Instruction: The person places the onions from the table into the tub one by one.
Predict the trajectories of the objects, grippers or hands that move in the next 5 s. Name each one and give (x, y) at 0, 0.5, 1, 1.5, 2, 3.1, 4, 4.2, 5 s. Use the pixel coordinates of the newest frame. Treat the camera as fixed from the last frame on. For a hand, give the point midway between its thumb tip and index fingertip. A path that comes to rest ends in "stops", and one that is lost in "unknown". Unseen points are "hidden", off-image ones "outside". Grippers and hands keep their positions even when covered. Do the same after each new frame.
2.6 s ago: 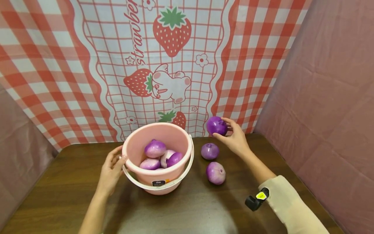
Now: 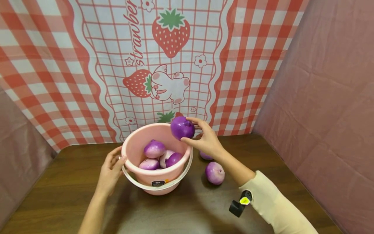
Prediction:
dark purple onion: (182, 129) (176, 130) (172, 130) (168, 132) (163, 136) (158, 142) (152, 145) (150, 146) (147, 152)
right hand: (187, 129) (181, 130) (177, 130) (173, 133) (168, 137) (164, 142) (157, 145) (156, 146) (151, 150)

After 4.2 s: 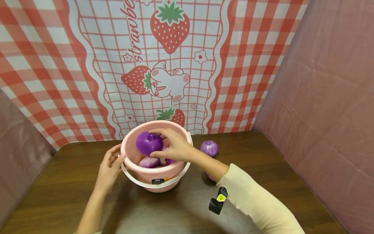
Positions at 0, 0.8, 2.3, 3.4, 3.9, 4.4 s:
dark purple onion: (149, 144) (147, 150) (156, 163) stops
right hand: (155, 144) (150, 148) (182, 129) (209, 135) (215, 139) (216, 145)

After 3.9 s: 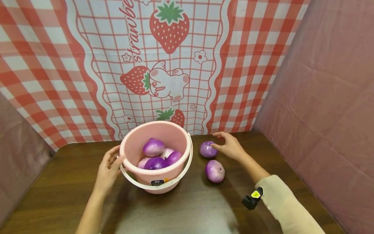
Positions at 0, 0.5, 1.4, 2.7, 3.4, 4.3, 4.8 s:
light purple onion: (209, 150) (209, 150) (209, 148) (215, 146) (214, 139) (208, 132) (205, 130)
right hand: (215, 140) (216, 146) (212, 147) (219, 144) (219, 138) (213, 131) (211, 130)

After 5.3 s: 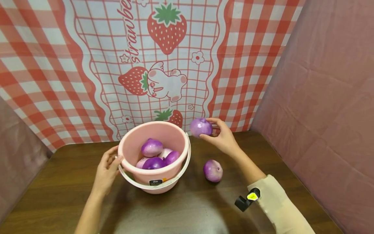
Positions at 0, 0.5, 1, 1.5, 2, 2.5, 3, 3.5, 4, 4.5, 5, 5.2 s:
light purple onion: (201, 128) (194, 127) (188, 126) (180, 127) (172, 128) (164, 130) (158, 129) (154, 129) (152, 130) (168, 142) stops
right hand: (206, 128) (200, 126) (194, 127) (186, 127) (178, 128) (170, 130) (164, 129) (161, 128) (158, 129) (160, 127) (166, 125) (169, 124)

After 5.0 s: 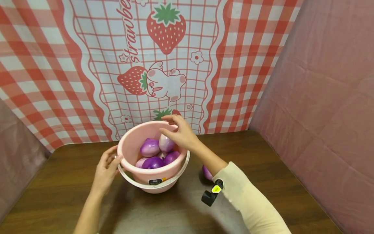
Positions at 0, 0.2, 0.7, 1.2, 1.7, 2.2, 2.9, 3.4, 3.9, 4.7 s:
right hand: (165, 124) (169, 123) (180, 124) (191, 126) (200, 133) (207, 142) (212, 158) (213, 164) (213, 166) (213, 167)

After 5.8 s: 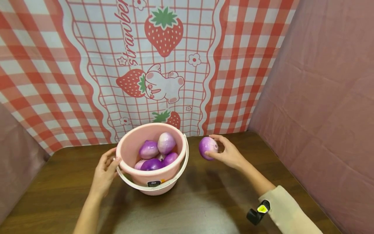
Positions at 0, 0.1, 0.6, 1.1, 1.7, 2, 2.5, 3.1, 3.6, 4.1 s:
purple and white onion: (209, 148) (208, 146) (201, 136) (190, 131) (176, 131) (168, 133) (158, 137) (148, 138) (143, 141) (137, 154)
right hand: (210, 145) (210, 142) (204, 132) (193, 126) (179, 126) (171, 129) (161, 133) (151, 134) (145, 137) (141, 142)

